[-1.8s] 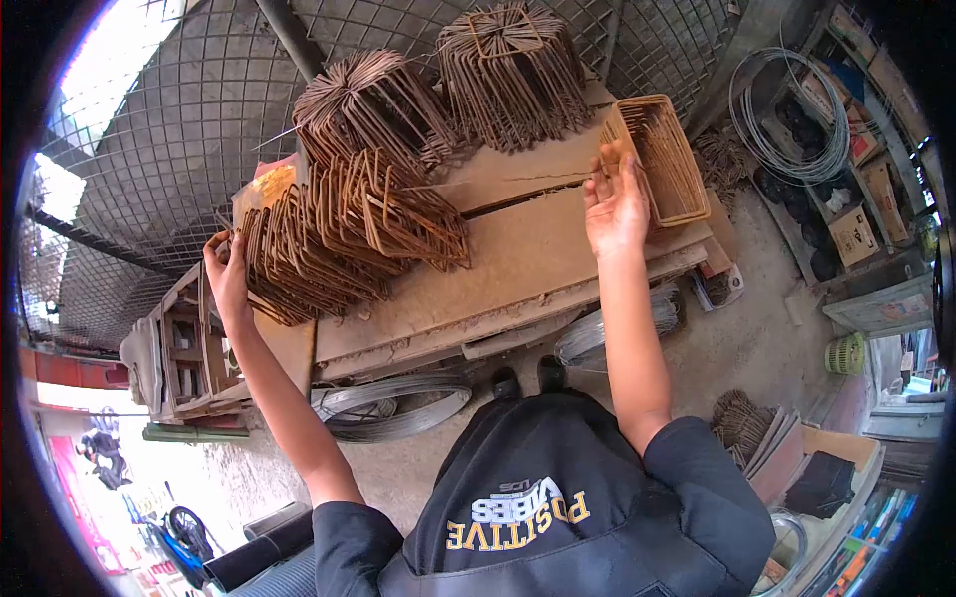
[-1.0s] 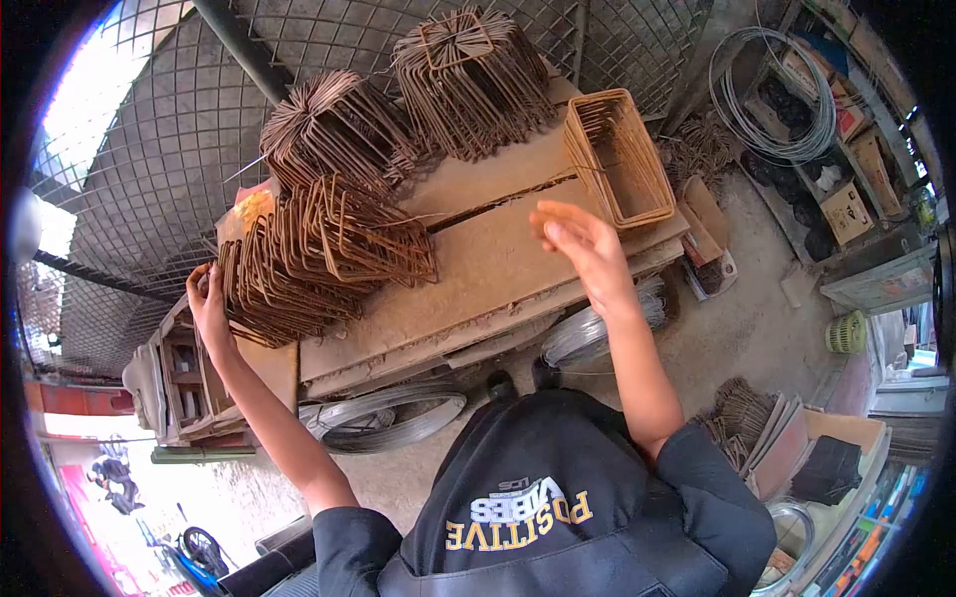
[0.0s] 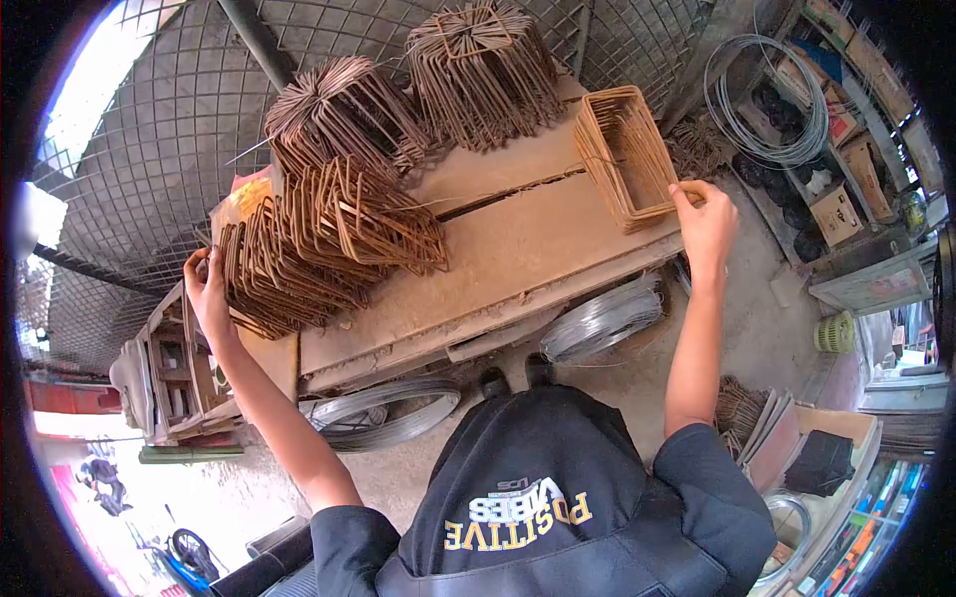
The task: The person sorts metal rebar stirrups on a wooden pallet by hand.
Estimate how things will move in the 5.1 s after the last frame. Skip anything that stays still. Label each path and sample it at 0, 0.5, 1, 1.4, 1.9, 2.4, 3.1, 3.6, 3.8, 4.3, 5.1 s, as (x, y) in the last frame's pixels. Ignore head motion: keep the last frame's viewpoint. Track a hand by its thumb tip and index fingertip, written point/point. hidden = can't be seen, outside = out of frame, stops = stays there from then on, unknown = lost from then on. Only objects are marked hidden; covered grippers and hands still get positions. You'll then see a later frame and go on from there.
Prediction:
rusty rectangular rebar stirrup: (633, 151) (578, 147) (499, 188) (393, 220) (391, 227) (390, 227) (394, 226) (402, 227) (400, 228) (398, 227) (394, 220)
right hand: (677, 184)/(688, 188) (631, 151)/(636, 145) (462, 146)/(469, 135) (355, 171)/(369, 166) (370, 272)/(376, 191) (368, 291)/(375, 188) (359, 264)/(375, 194) (377, 244)/(380, 202) (371, 239)/(378, 206) (375, 222)/(373, 189) (377, 224)/(381, 202)

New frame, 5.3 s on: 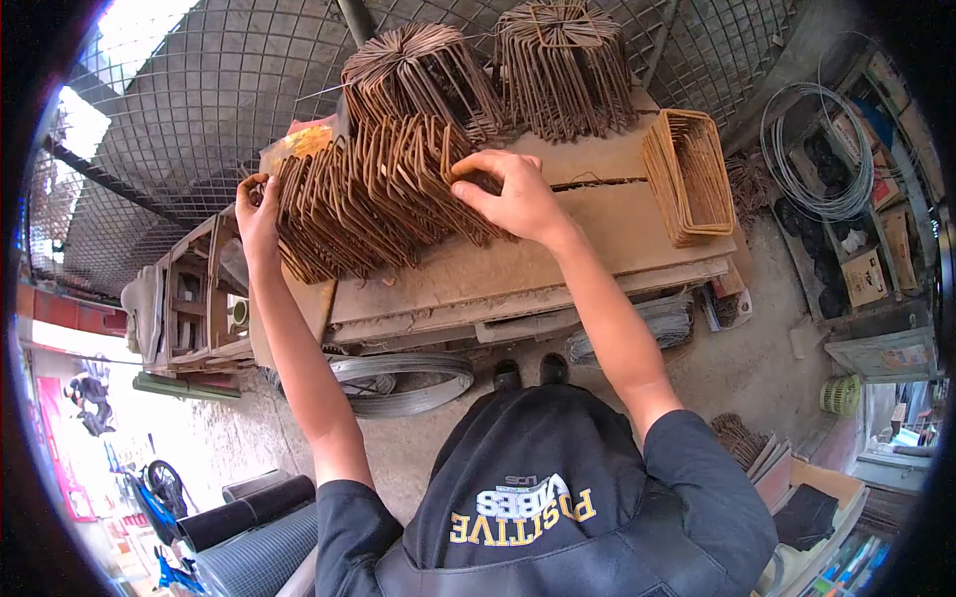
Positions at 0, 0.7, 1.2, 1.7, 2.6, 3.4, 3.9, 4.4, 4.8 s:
stack of orange rectangular stirrups: (687, 175) (687, 175) (687, 177) (668, 170) (662, 164) stops
right hand: (460, 187)/(460, 171) (738, 176)/(728, 167) (715, 182)/(704, 189) (693, 181)/(684, 188) (702, 152)/(700, 148) (560, 164)/(564, 165) (620, 197)/(624, 180) (685, 229)/(692, 251) (691, 221)/(682, 239)

